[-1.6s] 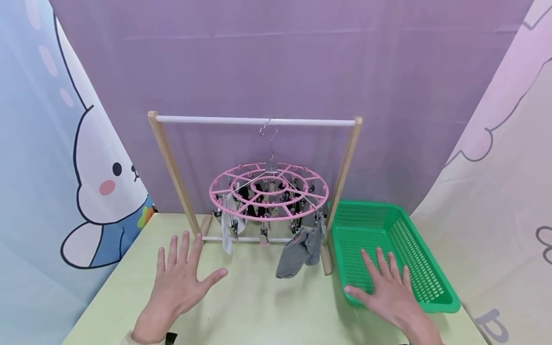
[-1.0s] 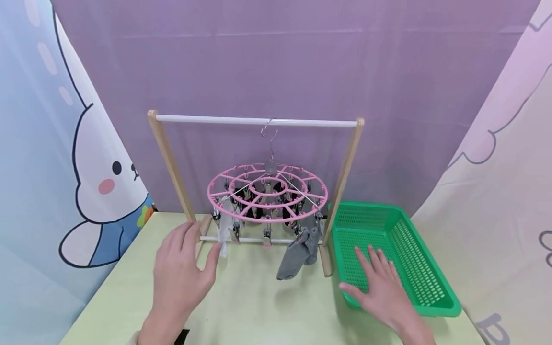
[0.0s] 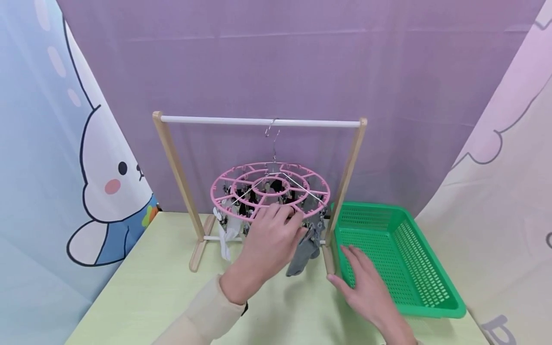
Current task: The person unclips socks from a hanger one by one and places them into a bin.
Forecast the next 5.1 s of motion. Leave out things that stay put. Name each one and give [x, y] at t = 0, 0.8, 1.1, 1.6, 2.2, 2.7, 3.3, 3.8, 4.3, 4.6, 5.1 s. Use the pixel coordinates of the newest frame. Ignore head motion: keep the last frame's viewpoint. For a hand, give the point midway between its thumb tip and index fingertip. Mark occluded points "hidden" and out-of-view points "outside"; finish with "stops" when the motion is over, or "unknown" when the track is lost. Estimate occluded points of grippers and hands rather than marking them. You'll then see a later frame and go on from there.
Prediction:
gray sock: [298, 260] [298, 260] [298, 260] [289, 259] [272, 281] [283, 271] [280, 275] stops
left hand: [302, 223] [281, 224] [276, 223] [272, 223] [272, 223] [268, 221] [269, 241] [278, 237] [281, 239] [281, 242] [277, 242]
right hand: [333, 259] [313, 247] [303, 242] [290, 238] [284, 249] [285, 254] [282, 254] [281, 256] [282, 264] stops

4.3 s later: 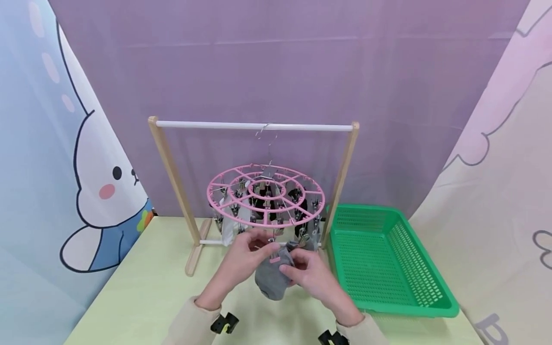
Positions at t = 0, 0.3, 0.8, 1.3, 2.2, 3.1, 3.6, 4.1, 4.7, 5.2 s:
gray sock: [273, 275] [273, 277] [275, 277] [288, 288] [328, 266] [366, 254] [368, 276] [360, 284] [354, 288] [355, 289]
left hand: [277, 242] [277, 245] [273, 244] [266, 240] [254, 232] [242, 227] [238, 226] [232, 229] [269, 237] [274, 239]
right hand: [278, 267] [279, 270] [278, 271] [289, 283] [334, 260] [370, 243] [369, 270] [362, 281] [355, 285] [348, 284]

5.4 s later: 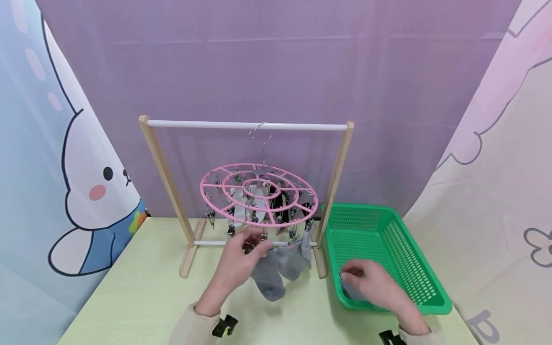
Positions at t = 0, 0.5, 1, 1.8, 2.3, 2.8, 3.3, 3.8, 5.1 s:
gray sock: [269, 277] [269, 277] [269, 277] [273, 287] [274, 289] [276, 297] [298, 307] [316, 292] [375, 258]
left hand: [268, 239] [270, 241] [269, 242] [269, 242] [268, 243] [262, 243] [254, 241] [249, 237] [238, 232]
right hand: [338, 276] [320, 260] [299, 257] [270, 280] [271, 283] [281, 292] [301, 299] [321, 287] [378, 249]

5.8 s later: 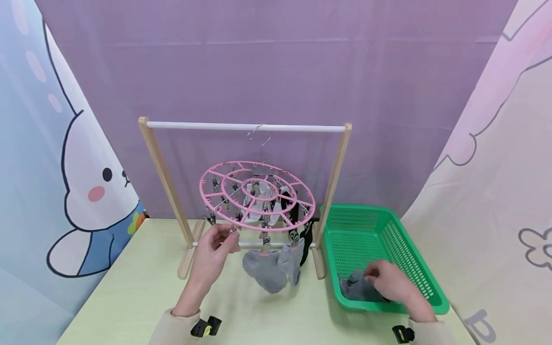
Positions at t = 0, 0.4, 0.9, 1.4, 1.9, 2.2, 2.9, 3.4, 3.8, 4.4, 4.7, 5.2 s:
gray sock: [362, 287] [373, 292] stops
gray sock: [265, 270] [265, 270] [265, 270] [265, 270] [265, 270] [265, 270] [265, 270] [271, 286] [270, 289] [271, 294] [273, 295] [273, 299]
left hand: [235, 233] [236, 232] [236, 232] [235, 232] [260, 244] [273, 241] [270, 241] [272, 244] [271, 244] [274, 245] [274, 247] [268, 248]
right hand: [362, 278] [341, 264] [312, 259] [293, 264] [289, 262] [287, 262] [280, 259] [272, 265] [272, 274] [272, 281] stops

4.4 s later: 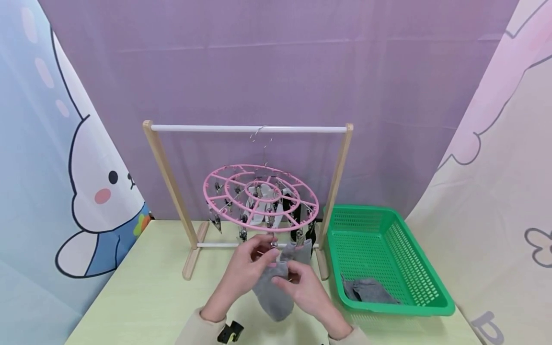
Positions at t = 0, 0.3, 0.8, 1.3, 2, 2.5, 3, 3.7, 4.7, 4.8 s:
gray sock: [273, 293] [275, 295] [275, 299] [283, 298] [308, 281] [340, 260] [363, 247] [360, 284] [360, 293] [360, 293]
left hand: [277, 246] [277, 247] [271, 248] [264, 245] [254, 240] [248, 236] [240, 233] [236, 232] stops
right hand: [275, 281] [276, 282] [273, 284] [289, 290] [312, 277] [345, 255] [369, 245] [363, 272] [303, 253] [298, 252]

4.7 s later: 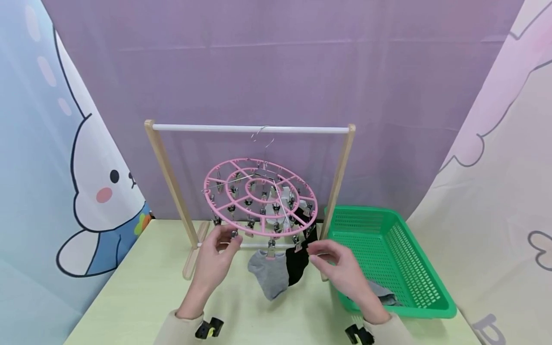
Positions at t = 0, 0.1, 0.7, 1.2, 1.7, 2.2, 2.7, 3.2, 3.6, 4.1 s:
gray sock: [270, 274] [270, 274] [270, 274] [269, 276] [271, 281] [276, 287] [277, 290] [277, 293] [276, 292] [279, 297]
left hand: [238, 233] [239, 233] [244, 235] [245, 236] [240, 236] [267, 249] [279, 246] [278, 252] [276, 254] [273, 252]
right hand: [307, 252] [302, 252] [282, 257] [274, 271] [278, 275] [278, 277] [281, 280] [279, 278] [279, 278] [281, 287]

